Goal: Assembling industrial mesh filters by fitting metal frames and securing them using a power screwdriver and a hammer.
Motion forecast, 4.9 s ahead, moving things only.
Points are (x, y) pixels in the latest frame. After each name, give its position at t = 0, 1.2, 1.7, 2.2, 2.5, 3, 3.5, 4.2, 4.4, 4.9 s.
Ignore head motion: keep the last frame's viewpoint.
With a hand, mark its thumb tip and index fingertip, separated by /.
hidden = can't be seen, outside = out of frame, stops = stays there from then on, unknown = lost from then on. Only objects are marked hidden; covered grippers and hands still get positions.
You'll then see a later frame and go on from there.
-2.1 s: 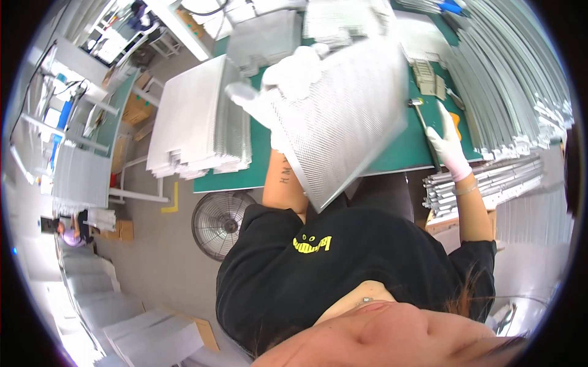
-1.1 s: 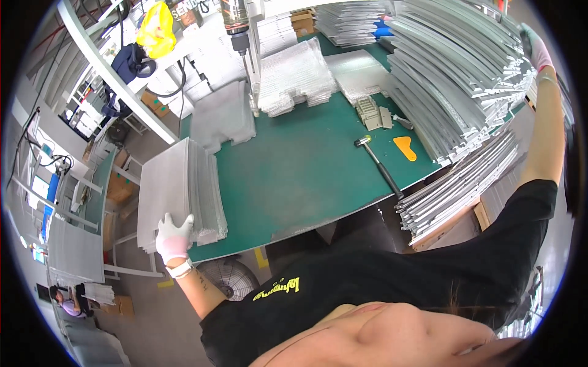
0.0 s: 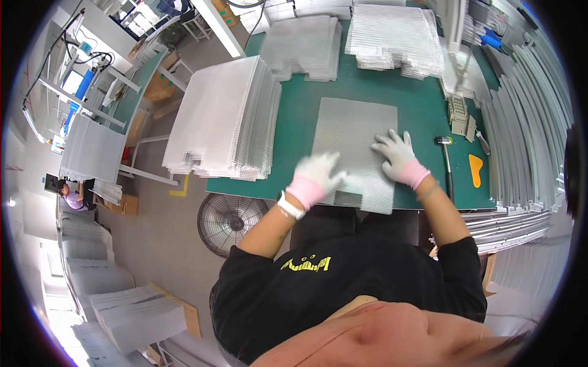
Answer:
fine gray mesh sheet: (300, 46) (300, 46) (296, 44) (288, 45) (297, 26) (359, 30) (350, 134) (352, 145) stops
left hand: (346, 176)/(337, 153) (342, 160)/(334, 136) (343, 160)/(335, 135) (342, 159)/(334, 135) (342, 159)/(335, 134) (327, 149)/(321, 126) (320, 177)/(296, 148) (323, 166)/(308, 141) (323, 166)/(307, 141) (322, 167)/(317, 144)
right hand: (387, 164)/(375, 147) (309, 50)/(317, 46) (307, 40)/(316, 36) (284, 29)/(282, 26) outside (380, 36)/(378, 20) (398, 179)/(397, 161) (387, 170)/(392, 152) (387, 171)/(392, 152) (411, 100)/(416, 90)

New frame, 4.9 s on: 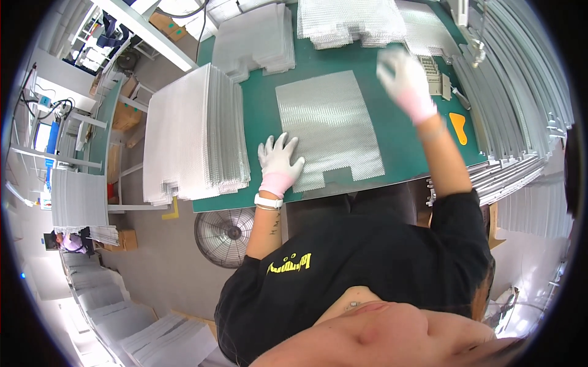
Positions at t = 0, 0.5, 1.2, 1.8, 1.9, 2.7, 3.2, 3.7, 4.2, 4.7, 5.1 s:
coarse silver mesh sheet: (349, 16) (346, 8) (354, 1) (325, 119) (324, 124) (323, 129) stops
fine gray mesh sheet: (254, 41) (254, 41) (254, 41) (254, 41) (254, 41) (254, 41) (254, 41) (254, 41) (242, 43) (247, 42) (237, 25)
left hand: (302, 159)/(291, 136) (312, 62)/(292, 45) outside (306, 170)/(280, 151) (305, 164)/(279, 146) (301, 164)/(281, 144) (309, 166)/(303, 144) stops
right hand: (378, 72)/(382, 60) (374, 19)/(378, 17) outside (376, 151)/(378, 130) (373, 148)/(375, 127) (366, 146)/(369, 129) (268, 53)/(279, 40) (262, 54)/(274, 39) (250, 22)/outside (262, 21)/(265, 19) outside

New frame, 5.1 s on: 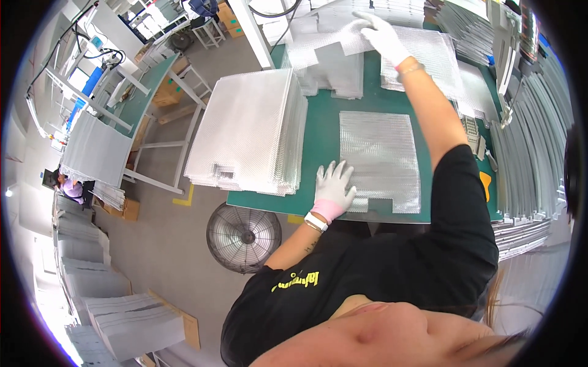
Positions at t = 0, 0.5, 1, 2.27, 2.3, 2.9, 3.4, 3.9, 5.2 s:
fine gray mesh sheet: (326, 44) (378, 133) (378, 162) (383, 159) (383, 159) (383, 159) (383, 159) hidden hidden
shiny notched mesh sheet: (474, 90) (474, 90) (474, 90) (476, 96) (478, 96) (487, 83) (375, 138) (377, 154) (389, 174)
gray-green plastic latch: hidden hidden hidden hidden hidden hidden hidden (472, 147) (491, 150)
left hand: (354, 188)/(350, 167) (313, 172)/(322, 157) (351, 185)/(332, 160) (340, 185)/(338, 169) (340, 184)/(338, 168) (342, 177)/(339, 166) (373, 180)/(359, 158) (359, 185)/(341, 154) (369, 226)/(370, 201)
right hand: (366, 31)/(357, 13) (432, 179)/(433, 157) (408, 193)/(414, 174) (461, 94)/(470, 97) (462, 93)/(471, 97) (483, 74)/(497, 77) (385, 210)/(412, 179) (410, 190)/(425, 162) (486, 145)/(488, 141)

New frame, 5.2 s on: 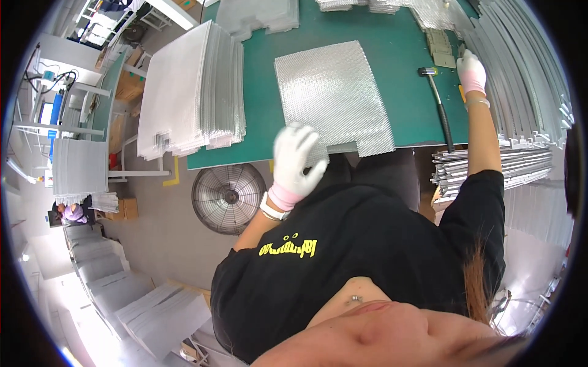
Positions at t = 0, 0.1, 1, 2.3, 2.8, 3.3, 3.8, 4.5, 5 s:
shiny notched mesh sheet: (333, 99) (323, 103) (329, 106) (330, 110) (342, 121) (343, 125) (342, 125) (341, 125) (347, 120)
gray-green plastic latch: (462, 57) (437, 53) (342, 164) (342, 165) (379, 169) (380, 173) (379, 173) (375, 175) (384, 158)
left hand: (324, 161)/(315, 133) (337, 174)/(336, 145) (319, 158)/(328, 160) (338, 185)/(344, 186) (374, 153)/(376, 125) (370, 163)/(376, 140) (369, 165)/(375, 141) (368, 166)/(375, 142) (305, 106)/(294, 86)
right hand: (456, 54)/(458, 50) (437, 57)/(439, 50) (352, 163)/(347, 164) (358, 162)/(352, 164) (389, 159)/(379, 155) (381, 164)/(376, 163) (376, 164)/(375, 166) (380, 161)/(376, 161) (374, 191)/(366, 184)

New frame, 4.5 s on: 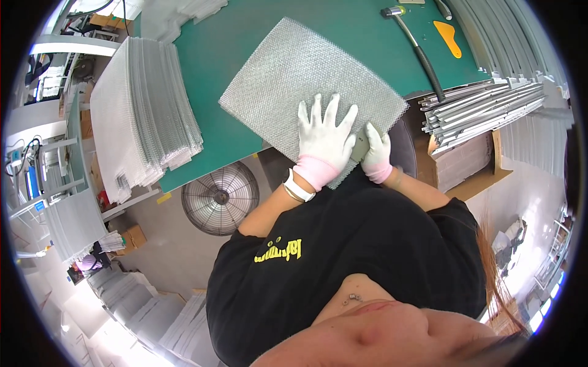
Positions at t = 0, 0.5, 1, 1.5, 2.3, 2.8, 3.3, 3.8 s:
shiny notched mesh sheet: (311, 94) (315, 86) (310, 67) (308, 50) (289, 35) stops
gray-green plastic latch: (361, 144) (366, 124) (342, 115) (330, 104) (300, 78) stops
bendable metal frame strip: hidden hidden hidden hidden (482, 126) (463, 136) (403, 139) (376, 226)
left hand: (351, 136)/(353, 107) (258, 86)/(241, 67) (226, 55)/(228, 49) (316, 119)/(320, 86) (389, 155)/(394, 148) (396, 150)/(396, 142) (208, 144)/(239, 136) (211, 151)/(244, 149)
right hand: (364, 126)/(360, 125) (362, 166)/(352, 158) (360, 60)/(364, 36) (452, 135)/(454, 142) (462, 126)/(449, 133) (408, 129)/(394, 143) (480, 132)/(475, 132) (533, 61)/(510, 46)

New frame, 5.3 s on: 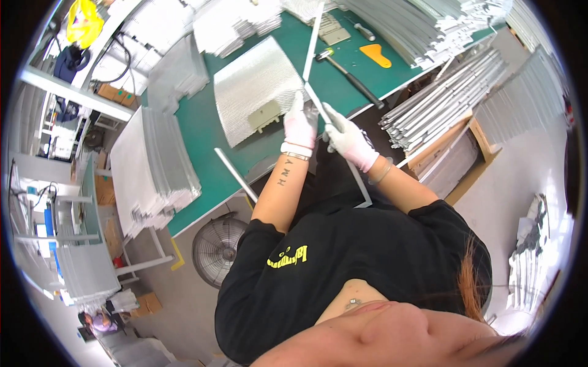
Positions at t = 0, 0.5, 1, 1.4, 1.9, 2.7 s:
shiny notched mesh sheet: (259, 90) (254, 95) (256, 93) (258, 80) (168, 96) (198, 14)
gray-green plastic latch: (265, 116) (264, 120) (266, 123) (277, 115) (227, 156) (223, 75)
bendable metal frame strip: (364, 204) (369, 199) (366, 198) (344, 203) (284, 194) (247, 159)
left hand: (306, 96)/(310, 91) (298, 105)/(303, 98) (226, 144)/(226, 132) (225, 141)/(197, 129) (173, 212)/(157, 202) (158, 141)/(120, 138)
right hand: (327, 127)/(324, 105) (298, 87)/(296, 83) (300, 100)/(297, 99) (318, 88)/(310, 83) (277, 96)/(255, 70) (281, 14)/(272, 9)

